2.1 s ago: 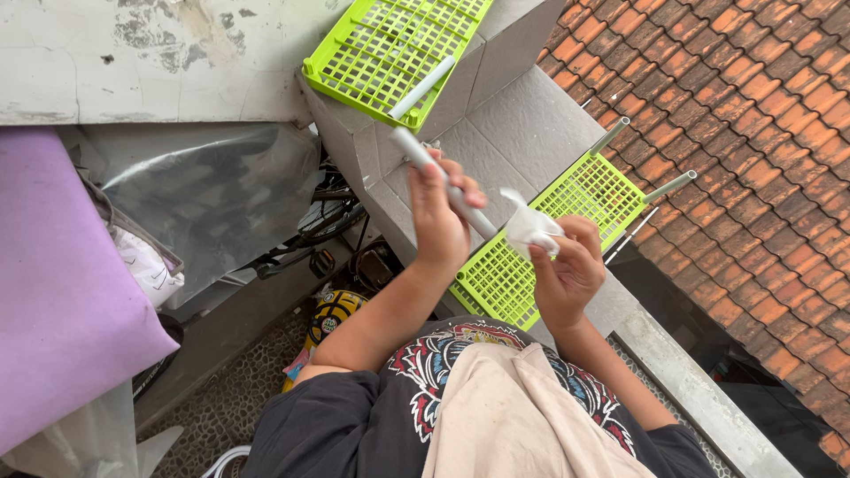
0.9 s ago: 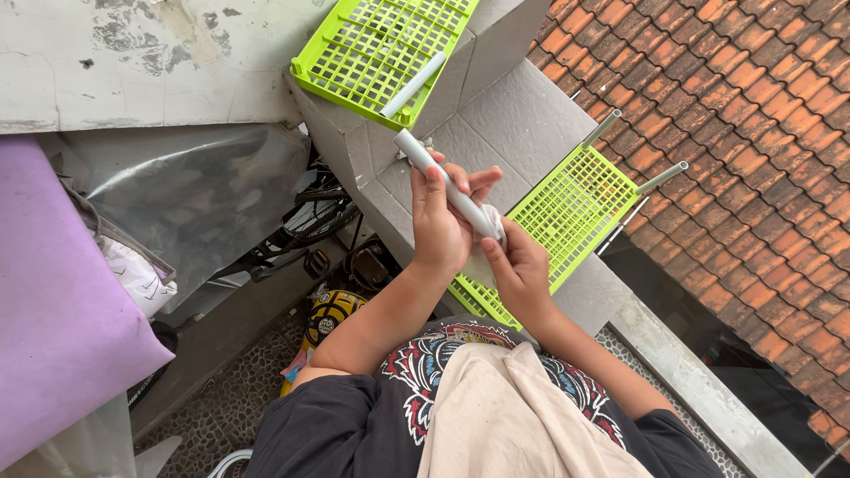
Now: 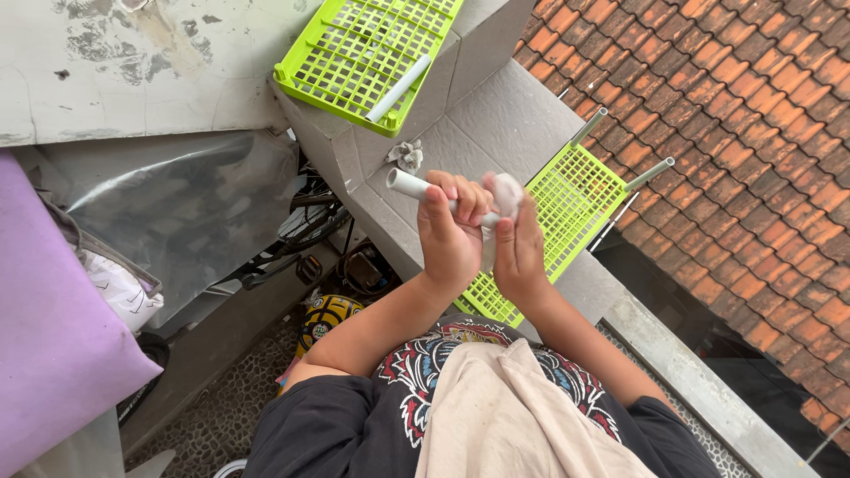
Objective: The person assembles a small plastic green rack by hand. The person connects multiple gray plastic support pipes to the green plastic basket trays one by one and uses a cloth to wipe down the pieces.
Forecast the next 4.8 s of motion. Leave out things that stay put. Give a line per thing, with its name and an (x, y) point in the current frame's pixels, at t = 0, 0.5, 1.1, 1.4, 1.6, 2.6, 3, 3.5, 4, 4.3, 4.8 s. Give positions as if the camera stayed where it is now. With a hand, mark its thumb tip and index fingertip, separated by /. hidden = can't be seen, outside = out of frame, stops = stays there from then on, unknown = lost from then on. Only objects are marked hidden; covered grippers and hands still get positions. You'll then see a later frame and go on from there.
gray plastic pipe: (442, 199) (449, 209) (439, 213) (435, 215) (417, 204) (466, 239) (481, 249) (486, 254) (419, 126) (423, 71) (423, 89)
white wiping cloth: (505, 195) (492, 234) (480, 272) (474, 270) (487, 253) (482, 245) (480, 241) (480, 243) (522, 200) (502, 211) (504, 222)
left hand: (428, 191)/(452, 200) (425, 193)/(452, 213) (418, 200)/(446, 216) (410, 198)/(441, 217) (383, 185)/(417, 204) (505, 282)/(484, 286) (494, 261)/(495, 259) (498, 267)/(470, 280) (420, 156)/(412, 121) (426, 95)/(423, 48) (424, 103)/(425, 65)
right hand: (507, 216)/(500, 188) (491, 251)/(480, 249) (475, 246)/(478, 228) (489, 253)/(472, 247) (511, 217)/(485, 238) (507, 246)/(495, 274) (499, 224)/(466, 228) (484, 223)/(469, 216) (552, 168)/(533, 158) (517, 183)/(495, 182) (514, 200)/(499, 198)

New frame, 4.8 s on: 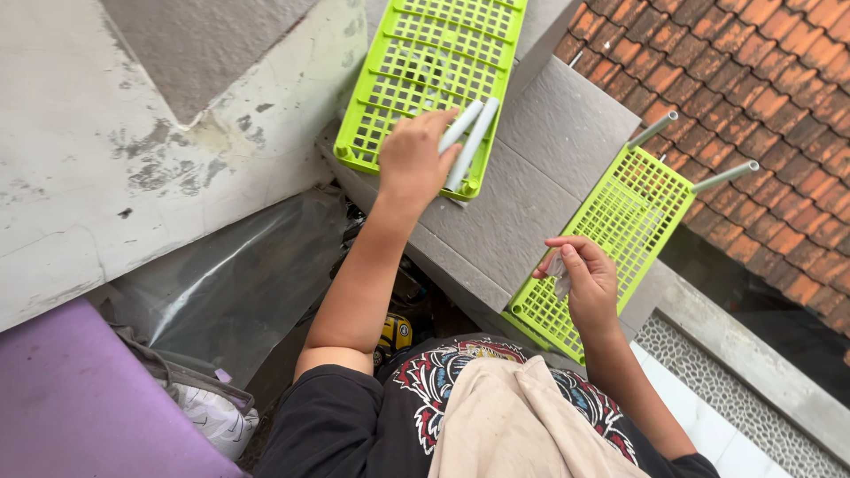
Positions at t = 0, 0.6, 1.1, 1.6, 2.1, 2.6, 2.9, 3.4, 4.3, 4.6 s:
gray plastic pipe: (454, 133) (482, 156) stops
white wiping cloth: (558, 272) (651, 301) (634, 311) (623, 317) (622, 329) (637, 337) (658, 341) (621, 358) (642, 383) (620, 387)
green plastic rack with gray legs: (604, 252) (604, 252) (604, 252) (624, 254) (636, 263) (653, 278) (668, 288) (653, 295) (619, 275) (647, 276)
gray plastic pipe: (653, 129) (653, 129) (662, 144) (668, 157) (673, 167) (727, 170) (751, 185) (772, 257) (756, 308) (803, 361)
left hand: (457, 148)/(455, 108) (562, 283)/(568, 266) (511, 330)/(506, 330) (530, 332)/(521, 326) (528, 332)/(521, 323) (555, 331)/(542, 319) (594, 331)/(579, 315) (587, 284)/(580, 271) (561, 226)/(560, 214) (611, 201)/(609, 191)
right hand: (567, 247)/(549, 245) (659, 281)/(651, 275) (644, 299)/(652, 290) (629, 284)/(637, 279) (622, 295)/(615, 297) (646, 306)/(637, 306) (667, 311)/(654, 310) (630, 326)/(614, 330) (659, 352)/(650, 349) (684, 405)/(681, 398)

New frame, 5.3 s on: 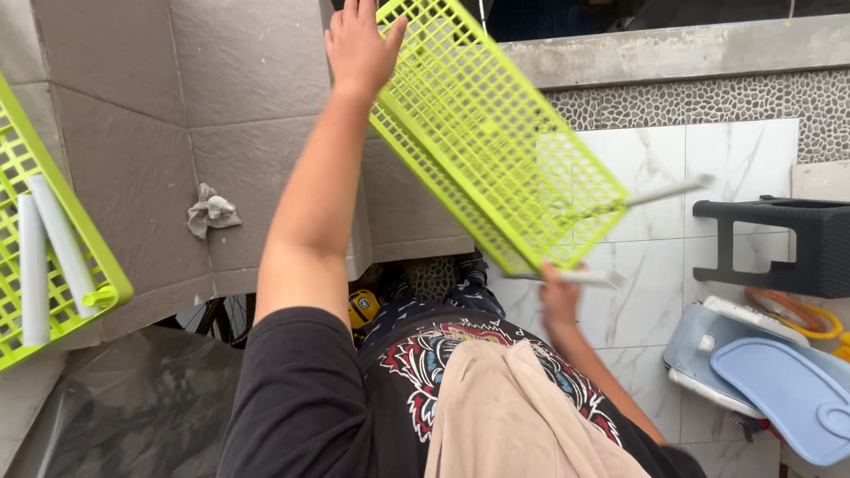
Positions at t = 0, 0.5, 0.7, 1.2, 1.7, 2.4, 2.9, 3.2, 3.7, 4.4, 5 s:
white wiping cloth: (495, 236) (462, 283) (443, 257) (406, 236) hidden hidden hidden hidden hidden hidden hidden
green plastic rack with gray legs: (485, 139) (446, 110) (431, 110) (420, 115) (422, 112) (423, 110) (418, 98) (410, 98) (416, 96) (421, 109) (417, 103)
gray plastic pipe: (668, 191) (555, 213) (513, 215) (487, 234) stops
left hand: (403, 27)/outside (425, 224)/(412, 205) (402, 235)/(397, 216) (420, 245)/(399, 228) (422, 199)/(428, 193) (429, 198)/(426, 189) (440, 204)/(430, 199) (436, 214)/(432, 206) (446, 213)/(435, 207) (437, 210)/(431, 204) (434, 211)/(435, 207)
right hand: (546, 262)/(563, 260) (442, 248)/(444, 240) (421, 242)/(421, 229) (386, 233)/(388, 217) (380, 221)/(401, 223) (382, 225)/(401, 225) (381, 224)/(406, 228) (383, 253)/(409, 238) (390, 233)/(412, 236) (390, 247)/(417, 232) (389, 244)/(415, 234)

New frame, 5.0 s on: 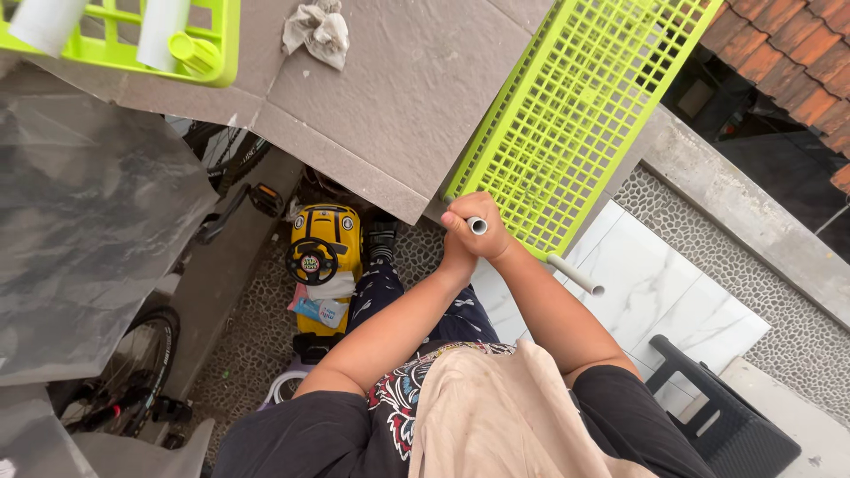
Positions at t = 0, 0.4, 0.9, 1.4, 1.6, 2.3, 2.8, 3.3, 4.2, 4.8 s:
white wiping cloth: hidden hidden (491, 235) (419, 261) (411, 261) hidden hidden (460, 253) hidden hidden
green plastic rack with gray legs: (580, 113) (576, 116) (561, 119) (561, 119) (561, 119) (542, 130) (541, 131) (547, 143) (570, 157) (571, 158)
gray plastic pipe: (575, 274) (575, 274) (575, 274) (575, 274) (575, 274) (575, 274) (575, 274) (575, 274) (549, 276) (555, 287)
left hand: (480, 219)/(481, 216) (469, 218)/(472, 215) (446, 239)/(439, 231) (402, 235)/(415, 226) (395, 230)/(406, 223) (454, 216)/(450, 209) (459, 220)/(450, 206) (457, 218)/(457, 230) (525, 263)/(562, 234) (528, 263)/(568, 234)
right hand: (440, 217)/(467, 226) (427, 216)/(448, 214) (493, 239)/(507, 210) (443, 265)/(462, 237) (429, 235)/(447, 210) (406, 210)/(434, 226) (417, 217)/(417, 218) (600, 280)/(563, 262) (534, 255)/(531, 265) (572, 260)/(541, 269)

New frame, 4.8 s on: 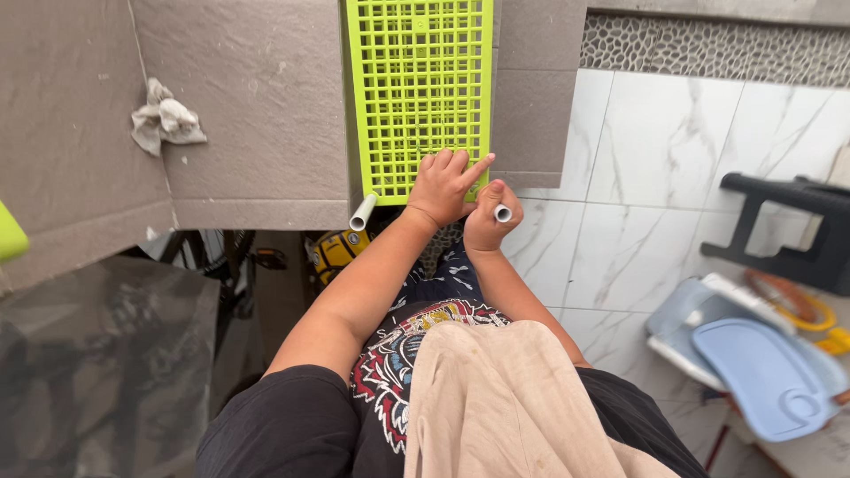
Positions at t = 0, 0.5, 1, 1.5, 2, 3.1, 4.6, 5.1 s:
white wiping cloth: hidden hidden hidden (416, 260) (389, 234) (403, 197) (402, 207) (413, 206)
green plastic rack with gray legs: (422, 96) (405, 100) (403, 98) (389, 61) (389, 61) (390, 34) (389, 43) (398, 34)
gray plastic pipe: (501, 211) (502, 199) (514, 169) (433, 166) (392, 154) (388, 134) (361, 113) (345, 114)
left hand: (477, 197)/(493, 153) (480, 197)/(488, 147) (482, 199)/(486, 148) (436, 254)/(423, 251) (377, 198)/(376, 201) (387, 172)/(397, 173) (381, 180)/(392, 182) (391, 178)/(402, 175)
right hand: (499, 179)/(483, 200) (486, 174)/(484, 192) (568, 145)/(536, 168) (477, 126)/(461, 144) (373, 127)/(366, 98) (381, 106)/(372, 67) (378, 110)/(378, 73) (357, 126)/(349, 89)

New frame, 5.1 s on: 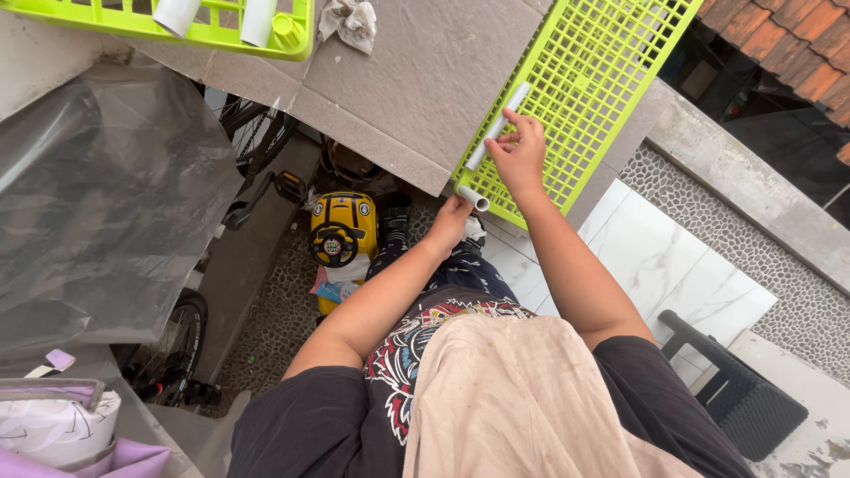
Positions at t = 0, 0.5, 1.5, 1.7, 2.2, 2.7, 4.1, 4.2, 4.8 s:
green plastic rack with gray legs: (579, 93) (575, 95) (572, 97) (571, 95) (575, 96) (580, 91) (575, 92) (576, 90) (572, 115)
gray plastic pipe: (498, 126) (490, 120) (484, 125) (484, 125) (484, 125) (513, 140) (446, 162) (458, 163) (482, 170)
left hand: (471, 198)/(478, 200) (465, 195)/(473, 198) (469, 194)/(470, 190) (462, 190)/(466, 184) (465, 190)/(467, 186) (464, 191)/(464, 190) (461, 191)/(460, 187) (462, 191)/(461, 189) (443, 214)/(443, 220)
right hand: (488, 141)/(503, 110) (482, 136)/(495, 104) (445, 179)/(451, 196) (443, 177)/(455, 195) (444, 177)/(449, 194) (502, 169)/(509, 142) (444, 191)/(451, 192) (441, 184)/(450, 190) (482, 202)/(478, 143)

